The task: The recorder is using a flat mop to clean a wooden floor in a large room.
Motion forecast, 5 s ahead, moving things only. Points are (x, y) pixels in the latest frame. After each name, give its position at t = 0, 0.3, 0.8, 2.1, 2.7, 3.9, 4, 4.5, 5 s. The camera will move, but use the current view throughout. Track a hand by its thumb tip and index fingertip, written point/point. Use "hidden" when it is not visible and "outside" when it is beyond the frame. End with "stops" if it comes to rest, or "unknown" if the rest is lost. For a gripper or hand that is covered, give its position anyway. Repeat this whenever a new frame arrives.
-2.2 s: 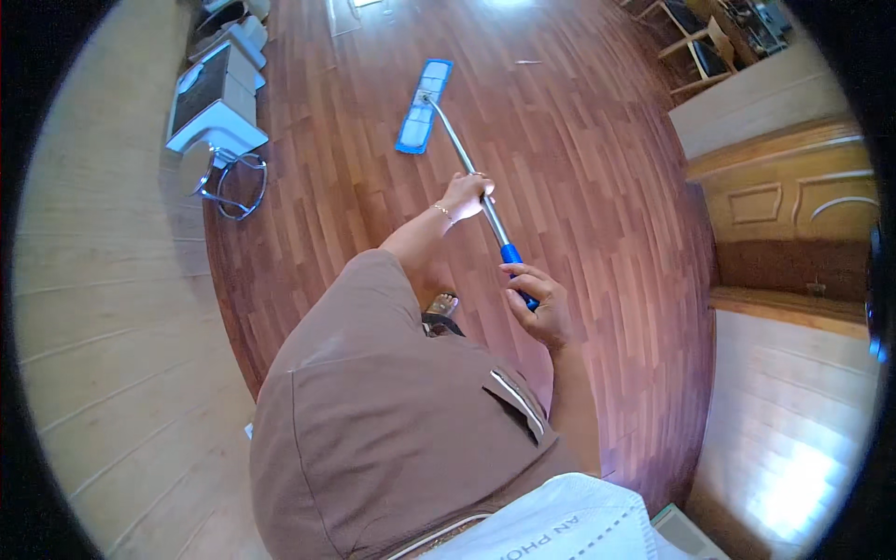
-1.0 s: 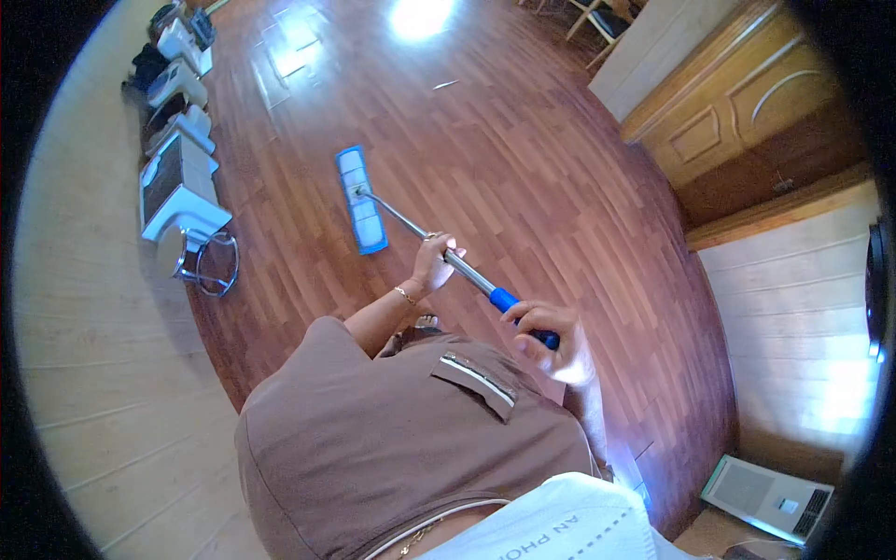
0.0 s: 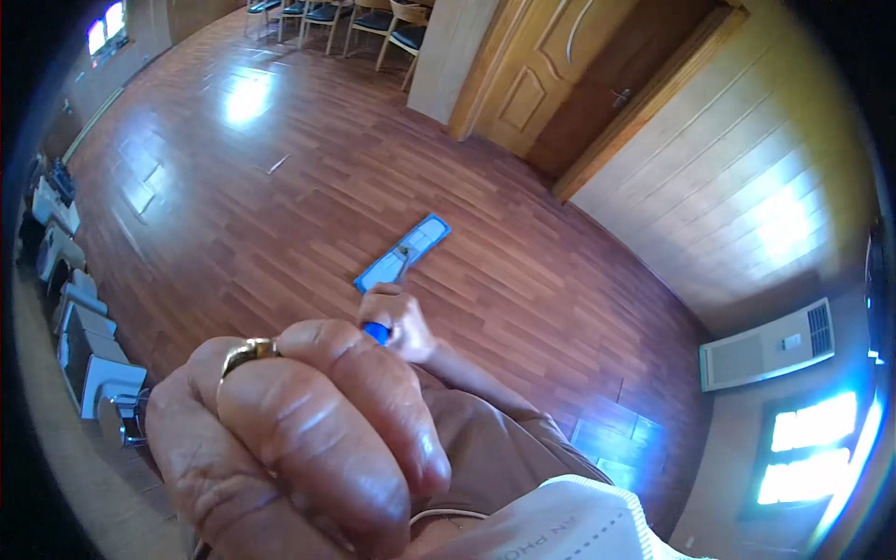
blue flat mop with metal handle: (398, 276) (383, 287) (390, 293) (400, 284) (519, 343) (568, 347) (560, 338) (465, 280) (511, 269)
left hand: outside outside outside (318, 362)/(304, 348) (443, 375)/(440, 356) (558, 424)/(542, 417) (558, 426)/(538, 420) (517, 469)/(512, 435) (442, 400)/(455, 356)
right hand: (344, 353)/(356, 335) (339, 334)/(361, 328) (344, 339)/(368, 332) (353, 308)/(362, 308) (453, 341)/(462, 348) (517, 352)/(526, 356) (506, 346)/(514, 348) (408, 317)/(410, 310) (442, 302)/(449, 298)

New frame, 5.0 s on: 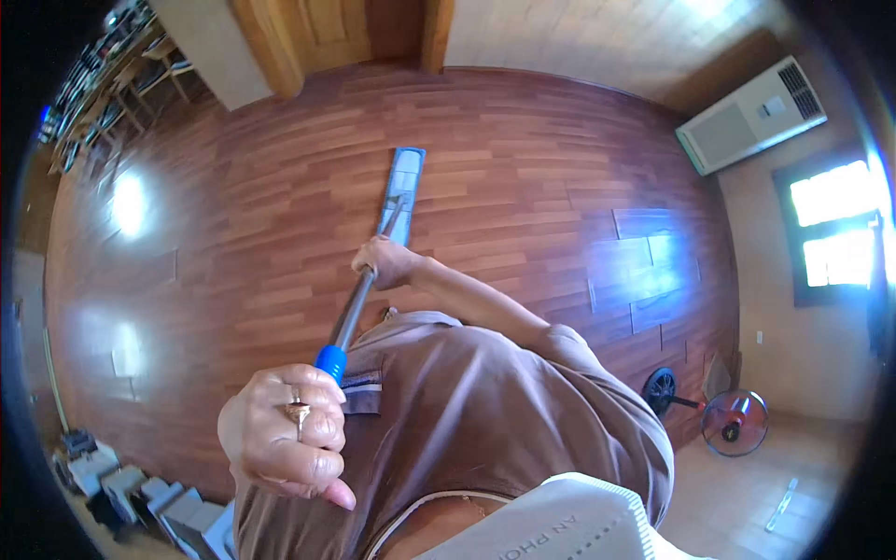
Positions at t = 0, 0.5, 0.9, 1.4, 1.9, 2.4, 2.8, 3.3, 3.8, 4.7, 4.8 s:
blue flat mop with metal handle: (388, 230) (547, 227) (584, 212) (546, 157) (426, 166) (325, 297) (320, 275) (418, 174) (537, 154) (572, 166) (569, 157)
left hand: (354, 501)/(334, 464) (486, 334)/(496, 296) (559, 262)/(547, 253) (555, 229)/(545, 225) (546, 291)/(525, 275) (544, 427)/(497, 400) (499, 497)/(455, 453) (442, 437)/(429, 358) (504, 246)/(504, 213) (533, 197)/(533, 196) (535, 189)/(535, 187)
right hand: (368, 281)/(371, 273) (513, 251)/(520, 252) (549, 234)/(559, 239) (515, 193)/(525, 192) (410, 230)/(416, 216) (357, 338)/(354, 332) (342, 337)/(339, 329) (383, 247)/(389, 240) (483, 203)/(490, 199) (538, 200)/(545, 195) (535, 190)/(543, 187)

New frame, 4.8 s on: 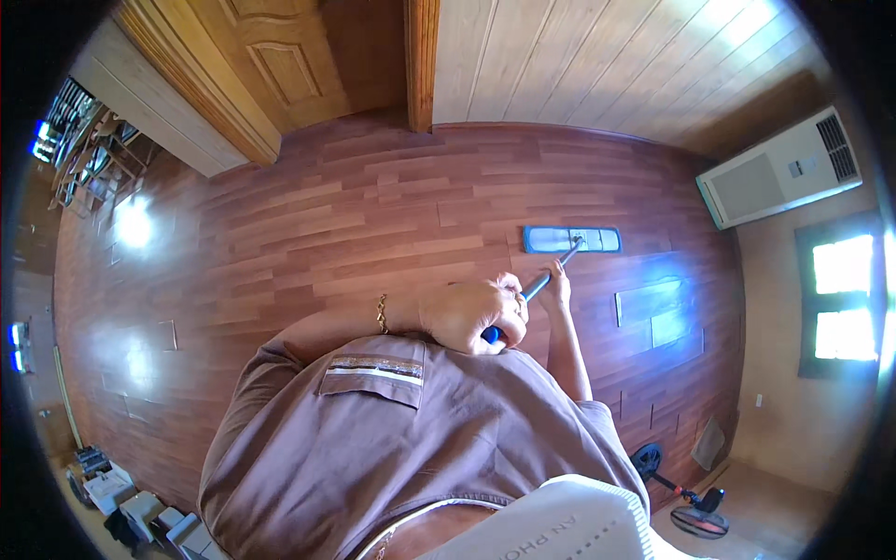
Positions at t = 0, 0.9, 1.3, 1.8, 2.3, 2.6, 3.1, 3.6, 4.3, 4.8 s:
blue flat mop with metal handle: (566, 258) (458, 199) (391, 235) (407, 231) (384, 230) (323, 236) (248, 246) (230, 292) (260, 318) (359, 262)
left hand: (501, 351)/(501, 350) (489, 335)/(494, 329) (550, 346)/(541, 325) (491, 235)/(480, 233) (489, 227)/(466, 235) (429, 214)/(412, 229) (313, 224)/(309, 237) (274, 275)/(275, 280) (321, 298)/(319, 302) (436, 286)/(423, 285)
right hand: (532, 273)/(541, 269) (457, 227)/(456, 223) (424, 268)/(412, 256) (609, 316)/(588, 257) (603, 313)/(605, 280) (521, 285)/(525, 249) (338, 272)/(326, 248) (332, 303)/(313, 293) (400, 328)/(381, 313) (520, 421)/(521, 402)

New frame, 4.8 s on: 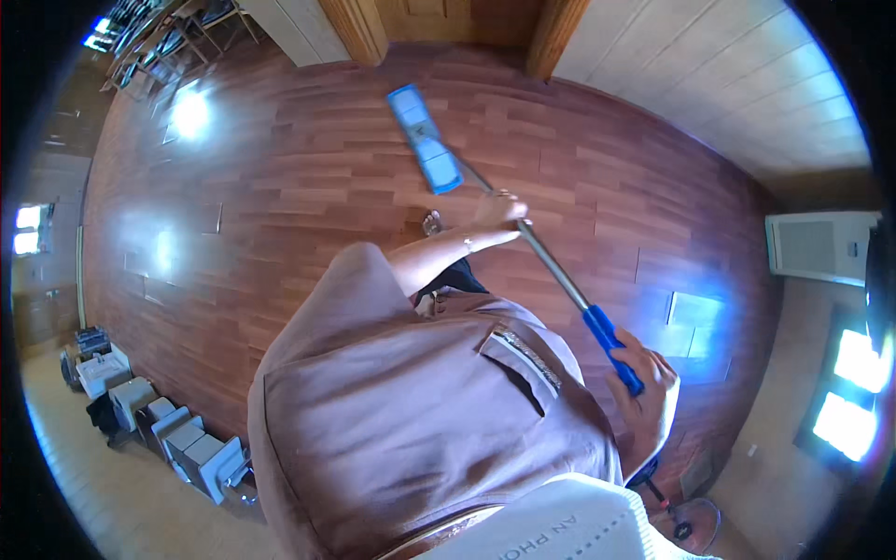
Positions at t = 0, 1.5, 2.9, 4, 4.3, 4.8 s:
blue flat mop with metal handle: (476, 178) (416, 234) (299, 301) (555, 327) (542, 329) (440, 311)
left hand: (527, 228)/(514, 223) (503, 260)/(497, 255) (361, 282)/(358, 280) (601, 409)/(600, 378) (597, 417)/(596, 392) (527, 324)/(522, 320)
right hand: (611, 376)/(621, 357) (614, 451)/(628, 421) (441, 340)/(426, 336) (683, 532)/(685, 520) (706, 516)/(709, 504) (665, 485)/(664, 461)

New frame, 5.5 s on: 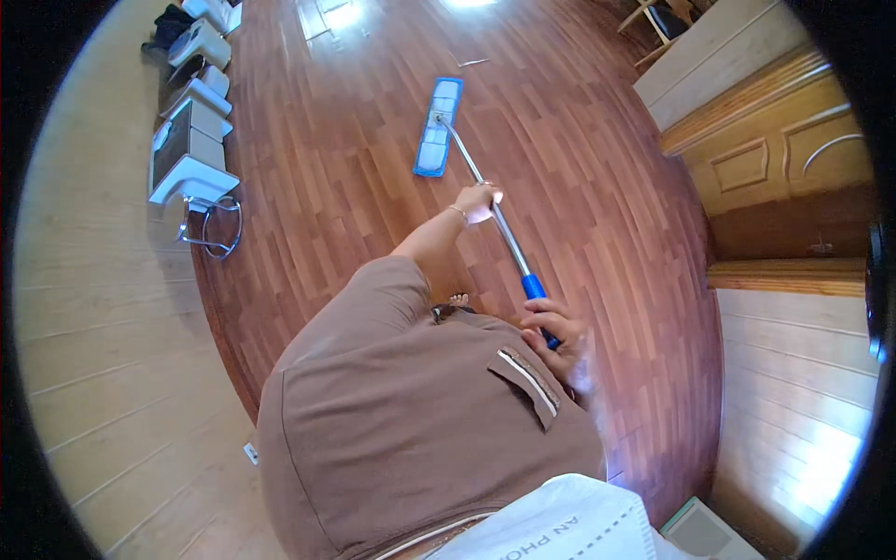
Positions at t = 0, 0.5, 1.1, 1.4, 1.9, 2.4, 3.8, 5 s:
blue flat mop with metal handle: (472, 165) (410, 188) (430, 215) (485, 224) (538, 257) (439, 256) (579, 387) (524, 423)
left hand: (494, 211)/(493, 206) (453, 216)/(450, 212) (483, 227)/(471, 229) (532, 240)/(519, 239) (503, 269)/(516, 209) (377, 353)/(348, 329) (538, 392)/(542, 391) (497, 445)/(510, 433)
right hand: (532, 330)/(533, 321) (532, 321)/(530, 310) (585, 333)/(588, 321) (611, 409)/(640, 368) (512, 296)/(515, 262) (436, 253)/(451, 241) (558, 367)/(563, 367) (510, 395)/(511, 411)

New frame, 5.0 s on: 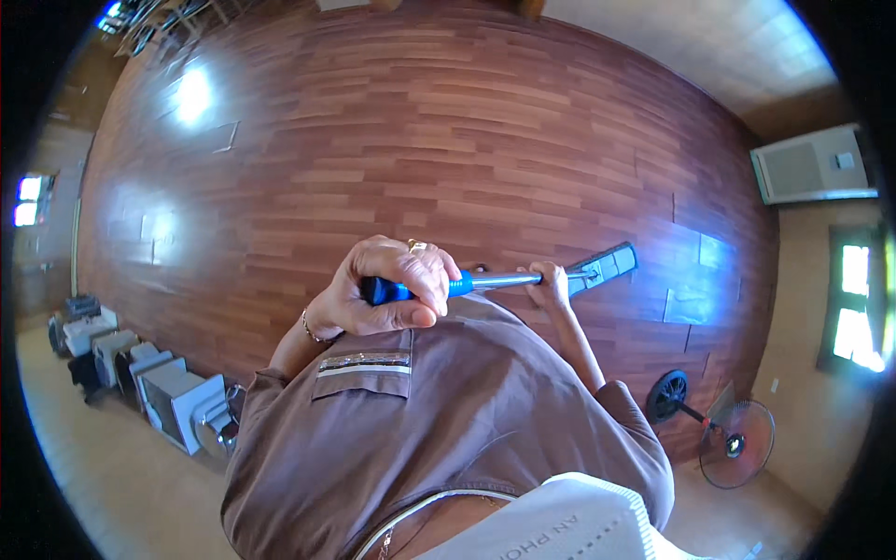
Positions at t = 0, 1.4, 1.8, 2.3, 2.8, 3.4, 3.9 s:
blue flat mop with metal handle: (524, 279) (309, 362) (283, 355) (354, 260) (307, 239) (270, 307) (291, 375)
left hand: (435, 332)/(436, 313) (394, 531)/(368, 521) (419, 352)/(389, 344) (452, 225)/(438, 225) (389, 203)/(382, 207) (325, 264)/(319, 261) (322, 316)/(325, 316)
right hand: (518, 270)/(535, 278) (334, 341)/(329, 324) (430, 373)/(357, 322) (579, 284)/(566, 259) (433, 247)/(437, 242) (354, 303)/(349, 297) (359, 339)/(343, 336)

